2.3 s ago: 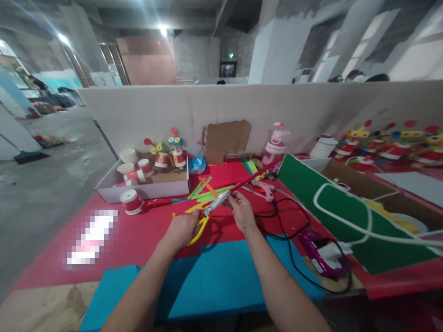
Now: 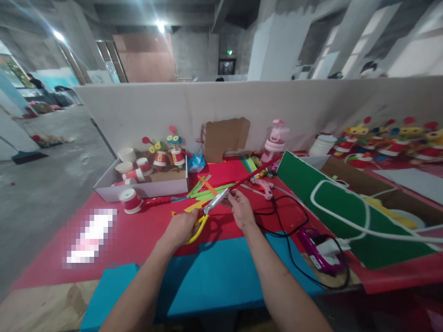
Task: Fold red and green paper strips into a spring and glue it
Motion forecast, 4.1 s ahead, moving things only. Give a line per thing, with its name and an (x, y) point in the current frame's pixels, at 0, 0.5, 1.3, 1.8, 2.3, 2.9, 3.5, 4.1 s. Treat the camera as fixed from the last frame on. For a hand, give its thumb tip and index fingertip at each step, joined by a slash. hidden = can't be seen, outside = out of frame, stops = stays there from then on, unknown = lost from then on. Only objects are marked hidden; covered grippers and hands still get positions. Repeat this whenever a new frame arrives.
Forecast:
yellow-handled scissors: (204, 212) (204, 211) (161, 211) stops
long red paper strip: (252, 175) (252, 175) (238, 189) (242, 186) (219, 192) (230, 190) stops
left hand: (200, 221)/(197, 217) (199, 219)/(196, 214) (155, 220)/(150, 217) (198, 227)/(213, 227) (204, 210)/(203, 212) (203, 212)/(201, 215) (200, 212)/(201, 215) (204, 212)/(200, 217)
right hand: (226, 193)/(228, 194) (227, 193)/(229, 194) (222, 196)/(227, 199) (228, 193)/(234, 196) (208, 204)/(211, 206) (205, 207)/(205, 211) (204, 206)/(206, 209) (212, 201)/(213, 208)

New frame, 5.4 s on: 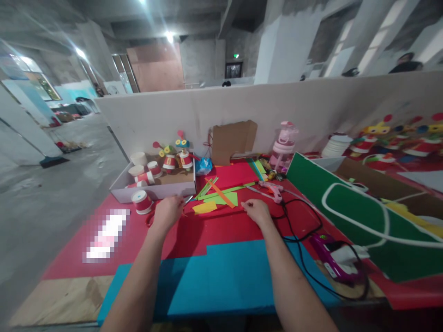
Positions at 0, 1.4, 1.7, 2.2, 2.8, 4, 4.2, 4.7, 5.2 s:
long red paper strip: (221, 213) (227, 204) hidden hidden hidden hidden hidden hidden hidden
long lime-green paper strip: (223, 192) (211, 181) (211, 187) (228, 184) (239, 195) (225, 199) (224, 198) (233, 195) (240, 193)
short orange paper strip: (221, 194) (221, 194) (212, 170) (211, 182) stops
left hand: (185, 203)/(183, 207) (185, 195)/(182, 197) (185, 196)/(181, 197) (195, 199)/(191, 202) (200, 205)/(199, 206) (209, 207)/(209, 216) (216, 218)/(211, 222) (202, 209)/(199, 212) (209, 225)/(204, 223)

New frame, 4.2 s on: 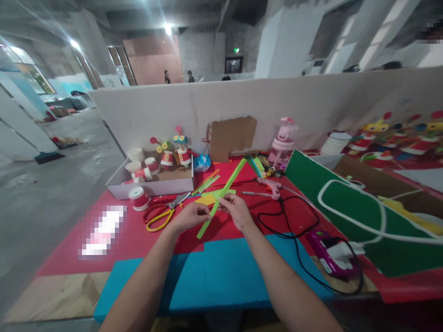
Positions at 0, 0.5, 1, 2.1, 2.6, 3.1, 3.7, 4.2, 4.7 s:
long red paper strip: hidden hidden hidden hidden hidden hidden (218, 158) (227, 188) (235, 190)
long lime-green paper strip: (222, 195) (230, 192) (238, 190) (234, 197) (232, 199) (236, 197) (236, 198) (231, 195) (231, 195)
left hand: (213, 215)/(209, 219) (199, 205)/(196, 209) (206, 222)/(202, 220) (185, 199)/(187, 199) (189, 201)/(193, 201) (196, 196)/(198, 197) (212, 172)/(212, 175) (215, 190)/(216, 192) (219, 205)/(215, 212)
right hand: (220, 198)/(222, 199) (227, 192)/(228, 197) (243, 185)/(242, 190) (237, 189)/(239, 194) (235, 191)/(237, 195) (239, 189)/(241, 194) (235, 190)/(236, 195) (227, 192)/(226, 190) (223, 193)/(218, 196)

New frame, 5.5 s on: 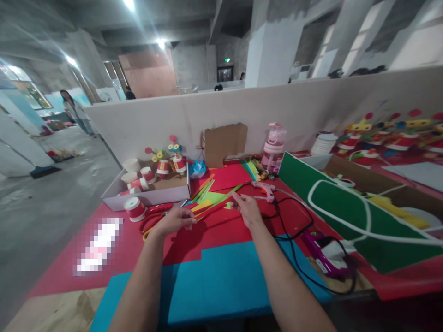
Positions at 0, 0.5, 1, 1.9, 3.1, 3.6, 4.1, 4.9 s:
long red paper strip: (221, 202) (213, 208) (200, 258) (177, 250) (174, 262) (179, 271) (176, 271) (229, 249)
long lime-green paper strip: (221, 203) (221, 203) (221, 203) (215, 205) (237, 257) (223, 269) (223, 277) (175, 279)
left hand: (197, 220)/(193, 225) (179, 214)/(176, 219) (194, 212)/(199, 219) (195, 199)/(196, 206) (204, 206)/(202, 205) (210, 213)/(209, 216) (208, 210)/(208, 212) (205, 209)/(200, 208)
right hand: (233, 192)/(230, 195) (242, 188)/(239, 191) (225, 205)/(223, 213) (227, 187)/(236, 183) (215, 207)/(217, 209) (205, 209)/(206, 206) (210, 206)/(213, 210) (209, 207)/(213, 211)

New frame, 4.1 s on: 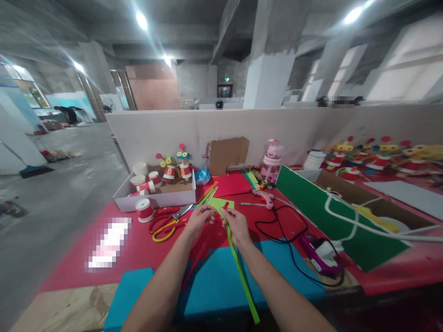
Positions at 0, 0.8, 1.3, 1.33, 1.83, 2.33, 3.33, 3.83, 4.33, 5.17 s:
long red paper strip: (196, 261) (243, 241) (248, 259) (248, 260) (249, 265) stops
long lime-green paper strip: (239, 265) (198, 266) (195, 263) (196, 264) (197, 263) (198, 265) (184, 261) stops
pink hot glue gun: (266, 196) (266, 196) (266, 196) (266, 196) (266, 196) (267, 191) (228, 198) (228, 198) (225, 200) (224, 201)
left hand: (217, 212)/(216, 214) (215, 210)/(210, 210) (218, 214)/(215, 217) (218, 214)/(215, 217) (213, 207)/(207, 210) (216, 209)/(212, 213) (212, 210)/(208, 212) (204, 208)/(202, 210) stops

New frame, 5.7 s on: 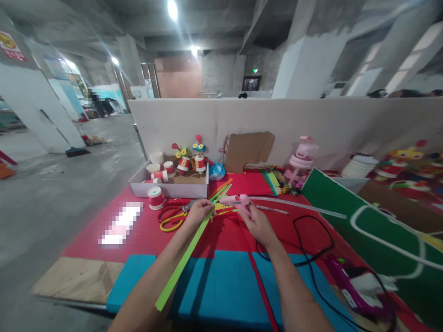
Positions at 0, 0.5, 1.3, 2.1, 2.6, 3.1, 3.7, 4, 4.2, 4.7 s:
long red paper strip: (258, 277) (258, 277) (258, 277) (260, 286) (257, 268) (250, 267) (245, 267) stops
pink hot glue gun: (238, 200) (239, 201) (277, 194) (276, 201) stops
left hand: (218, 205)/(213, 208) (217, 205)/(213, 207) (218, 202)/(214, 206) (217, 204)/(214, 206) (218, 203)/(214, 206) (221, 208)/(216, 209) (225, 211)/(220, 212) stops
right hand: (240, 210)/(238, 199) (240, 210)/(238, 200) (276, 197)/(277, 205) (240, 221)/(244, 222) (224, 209)/(228, 212) stops

